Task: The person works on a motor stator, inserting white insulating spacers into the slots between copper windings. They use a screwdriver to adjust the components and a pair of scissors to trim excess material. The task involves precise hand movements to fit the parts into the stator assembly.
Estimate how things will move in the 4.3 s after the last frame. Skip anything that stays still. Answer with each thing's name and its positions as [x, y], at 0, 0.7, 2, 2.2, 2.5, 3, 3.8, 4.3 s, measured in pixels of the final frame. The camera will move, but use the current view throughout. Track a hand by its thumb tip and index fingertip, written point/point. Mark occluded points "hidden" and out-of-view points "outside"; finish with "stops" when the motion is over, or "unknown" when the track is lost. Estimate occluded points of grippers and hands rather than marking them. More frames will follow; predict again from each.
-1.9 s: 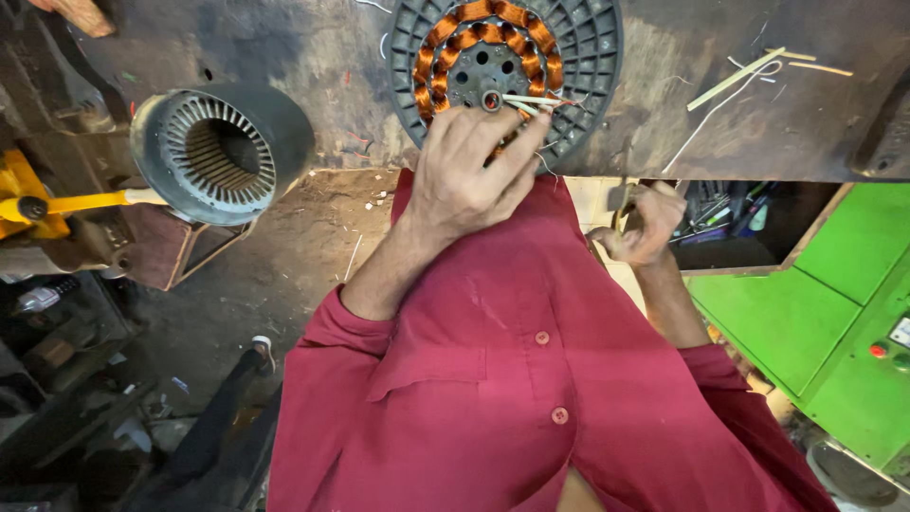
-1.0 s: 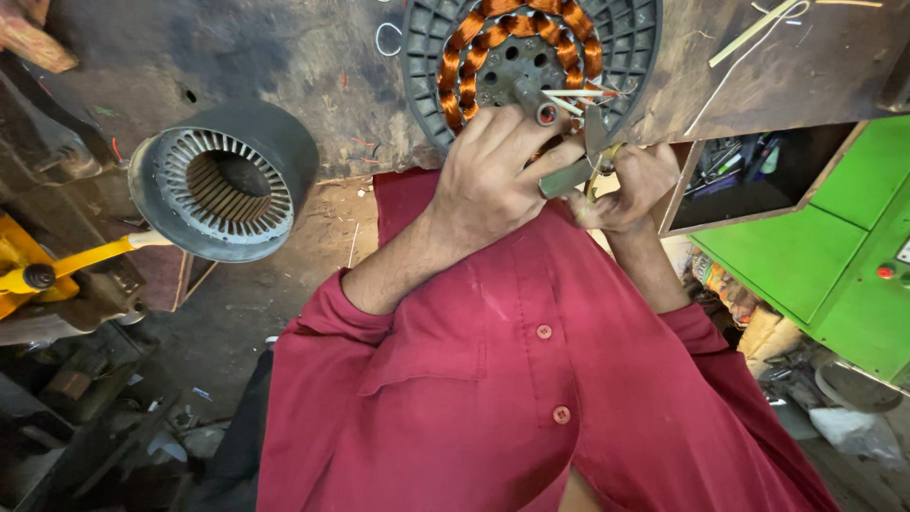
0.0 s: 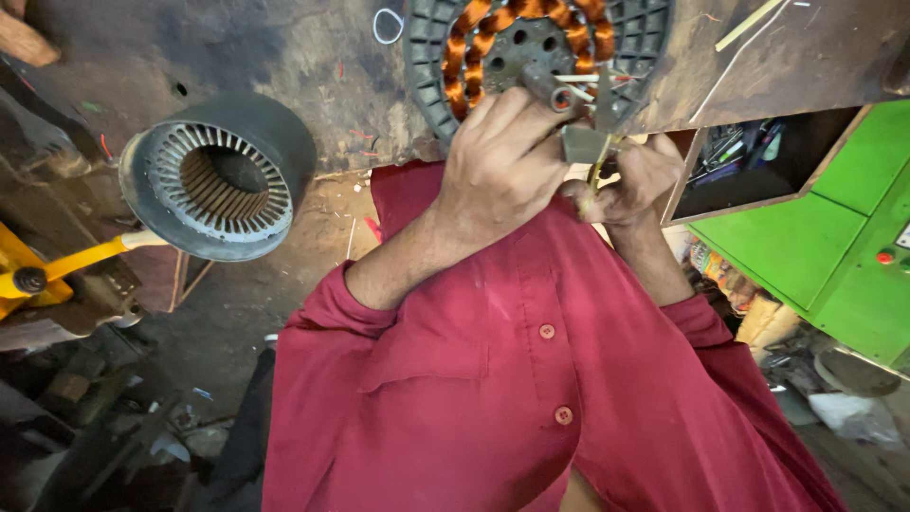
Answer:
brass-handled scissors: [601, 142] [871, 25] [877, 106] stops
copper-wound stator: [529, 57] [531, 74] [528, 74] [525, 82] [532, 101] stops
left hand: [575, 157]/[573, 133] [552, 173]/[523, 128] [540, 162]/[521, 125] [514, 176]/[508, 128] [540, 207]/[530, 163] [531, 181]/[538, 156] [515, 149]/[527, 133] [523, 149]/[531, 137]
right hand: [556, 181]/[599, 134] [794, 76]/[816, 63] [791, 7]/outside [741, 34]/outside [588, 193]/[564, 153] [574, 162]/[569, 147] [555, 181]/[555, 148] [534, 156]/[547, 138]

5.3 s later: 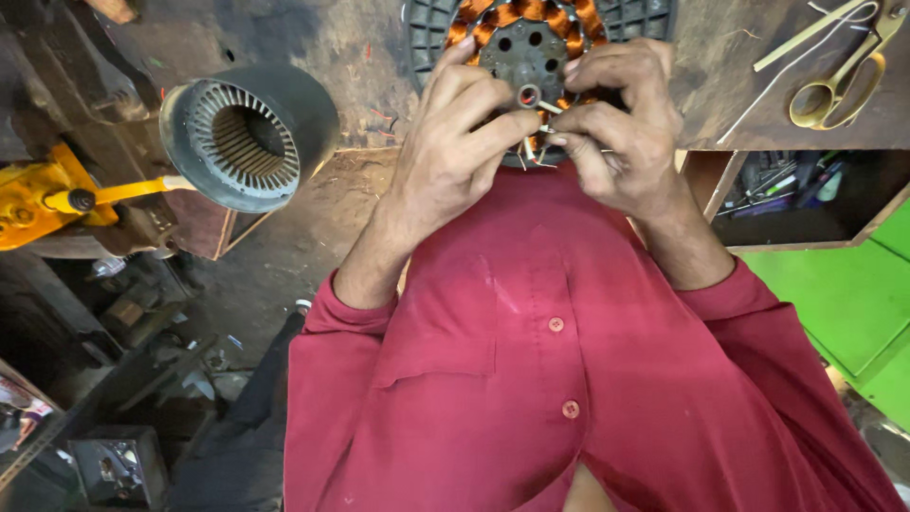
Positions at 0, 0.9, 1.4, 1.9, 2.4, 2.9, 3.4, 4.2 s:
copper-wound stator: [526, 63] [532, 65] [524, 70] [519, 60] [508, 70] stops
left hand: [512, 132]/[534, 120] [528, 136]/[526, 120] [469, 94]/[450, 41] [529, 156]/[547, 119] [526, 148]/[513, 128] [522, 131]/[506, 117] [514, 133]/[498, 120] [500, 142]/[508, 125]
right hand: [548, 142]/[561, 124] [554, 135]/[559, 115] [589, 151]/[605, 98] [559, 151]/[568, 138] [553, 145]/[561, 126] [550, 137]/[543, 117] [528, 150]/[550, 118] [552, 152]/[558, 137]

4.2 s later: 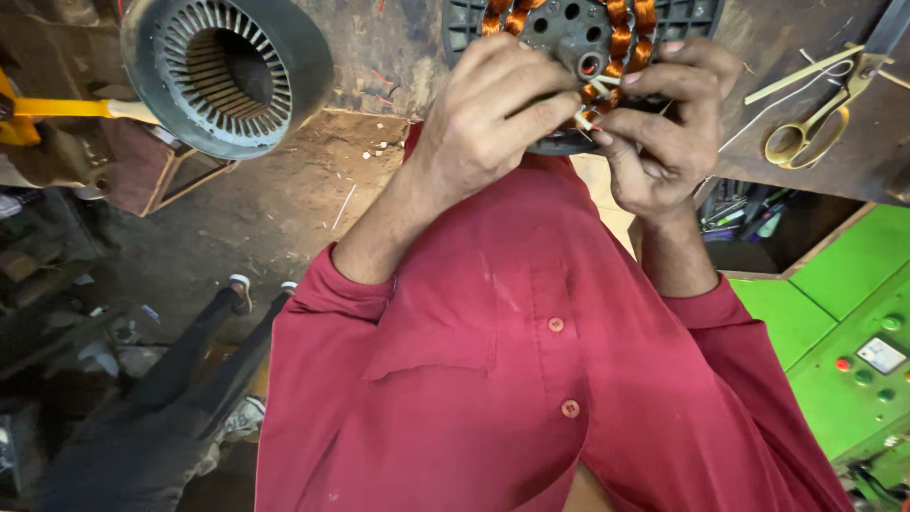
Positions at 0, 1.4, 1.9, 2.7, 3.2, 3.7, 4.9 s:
copper-wound stator: [569, 37] [572, 36] [574, 37] [573, 44] [569, 41] [570, 44] [587, 45]
left hand: [551, 115]/[569, 97] [562, 115]/[568, 92] [534, 113]/[550, 95] [555, 112]/[563, 87] [537, 120]/[560, 109] [538, 115]/[563, 107] [603, 118]/[634, 74]
right hand: [588, 139]/[600, 123] [585, 155]/[608, 126] [568, 128]/[581, 110] [560, 130]/[577, 111] [573, 131]/[580, 117] [570, 133]/[585, 125] [642, 113]/[654, 103]

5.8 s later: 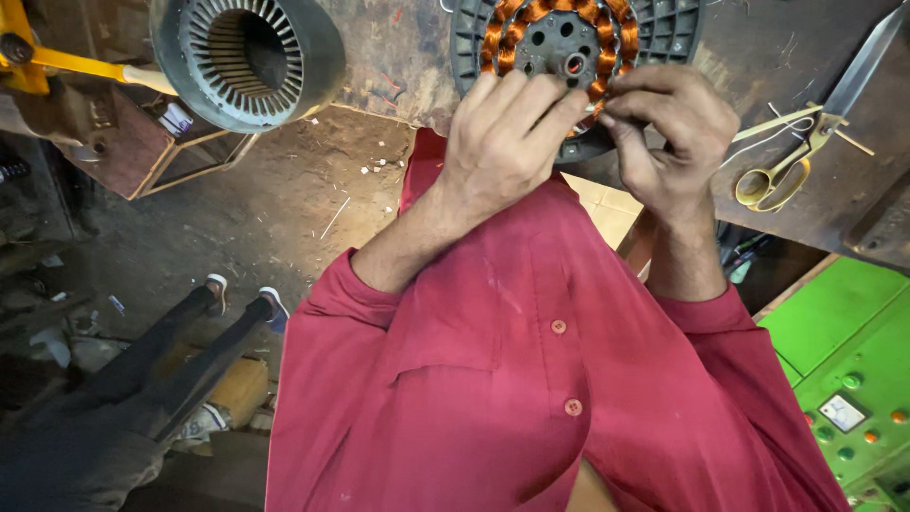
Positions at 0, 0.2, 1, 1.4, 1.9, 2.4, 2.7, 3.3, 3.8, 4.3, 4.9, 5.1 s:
copper-wound stator: [559, 48] [554, 52] [551, 56] [550, 58] [549, 58] [546, 64] [551, 61] [545, 72] [559, 68] [570, 62] [565, 69] [550, 61]
green-handled screwdriver: hidden hidden hidden hidden hidden hidden hidden hidden hidden outside [787, 38] [669, 146]
left hand: [563, 115]/[578, 91] [563, 107]/[572, 85] [555, 109]/[572, 84] [554, 107]/[566, 89] [556, 111]/[568, 83] [564, 131]/[584, 103] [559, 133]/[582, 113] [549, 127]/[570, 108] [546, 115]/[546, 93] [562, 110]/[561, 101] [597, 135]/[584, 81] [584, 132]/[573, 79]
right hand: [611, 111]/[614, 102] [606, 117]/[606, 102] [589, 122]/[602, 104] [607, 119]/[610, 107] [576, 116]/[591, 100] [601, 135]/[600, 115] [601, 133]/[606, 120] [604, 126]/[606, 114] [569, 127]/[587, 114] [586, 143]/[606, 122] [764, 26]/[775, 10] [682, 163]/[673, 135]

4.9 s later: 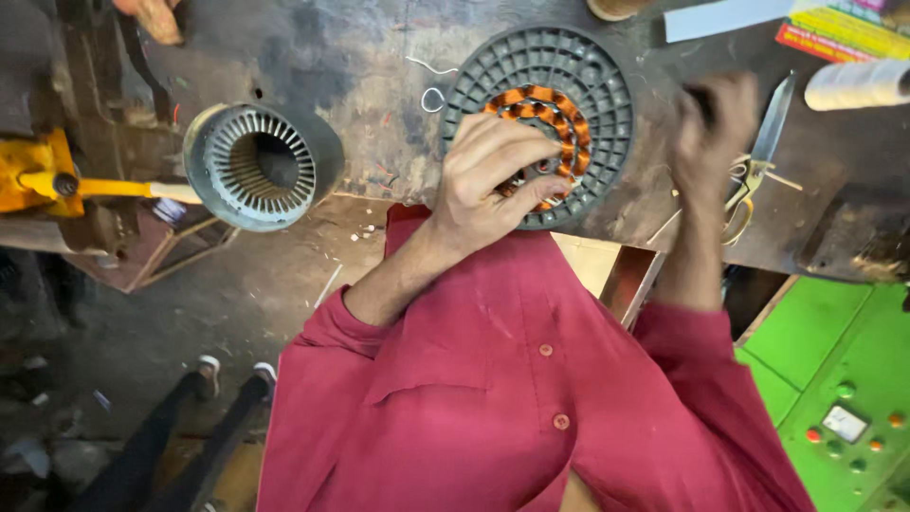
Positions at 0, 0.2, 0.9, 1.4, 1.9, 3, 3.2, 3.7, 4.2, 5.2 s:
copper-wound stator: [535, 142] [522, 138] [508, 124] [511, 132] [532, 142] [568, 140] [566, 140] [562, 136] [572, 129] [556, 143]
green-handled screwdriver: [702, 102] [627, 191] [593, 169] [606, 200] [609, 200] [787, 89] [787, 89] [787, 89] hidden hidden
left hand: [568, 188]/[551, 150] [557, 187]/[542, 149] [555, 180]/[544, 145] [554, 179]/[542, 152] [556, 180]/[546, 155] [557, 174]/[579, 143] [586, 145]/[581, 133] [574, 134]/[555, 137] [580, 131]/[572, 128] [561, 137]/[544, 132]
right hand: [685, 95]/[690, 83] [642, 203]/[629, 182] [627, 207]/[590, 160] [601, 213]/[595, 193] [589, 208]/[579, 184] [574, 194]/[586, 169] [566, 157]/[580, 146] [575, 162]/[576, 148] [572, 172]/[574, 148] [580, 174]/[592, 167]

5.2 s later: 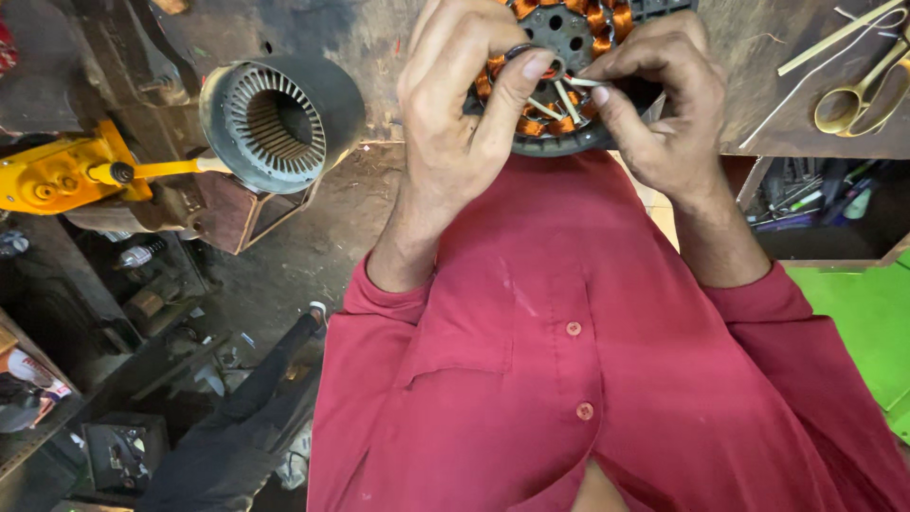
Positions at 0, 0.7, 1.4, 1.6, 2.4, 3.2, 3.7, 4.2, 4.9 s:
copper-wound stator: [555, 54] [554, 54] [557, 50] [564, 49] [569, 49] [579, 43] [577, 38] [562, 51] [576, 44]
red and black lead wires: [523, 54] [530, 64] [545, 61] [531, 49] [555, 69] [545, 54] [562, 74] [575, 89] [579, 75]
left hand: [543, 52]/[518, 51] [543, 62]/[516, 57] [550, 72]/[533, 53] [544, 53]/[547, 38] [559, 64]/[540, 58] [575, 60]/[548, 59] [592, 65]/[574, 64] [570, 38]/[557, 34] [572, 48]/[555, 28]
right hand: [607, 87]/[622, 74] [607, 83]/[614, 80] [603, 106]/[585, 82] [608, 105]/[588, 79] [577, 122]/[592, 78] [594, 93]/[593, 66] [589, 98]/[591, 66] [589, 96]/[598, 76] [602, 110]/[601, 85]

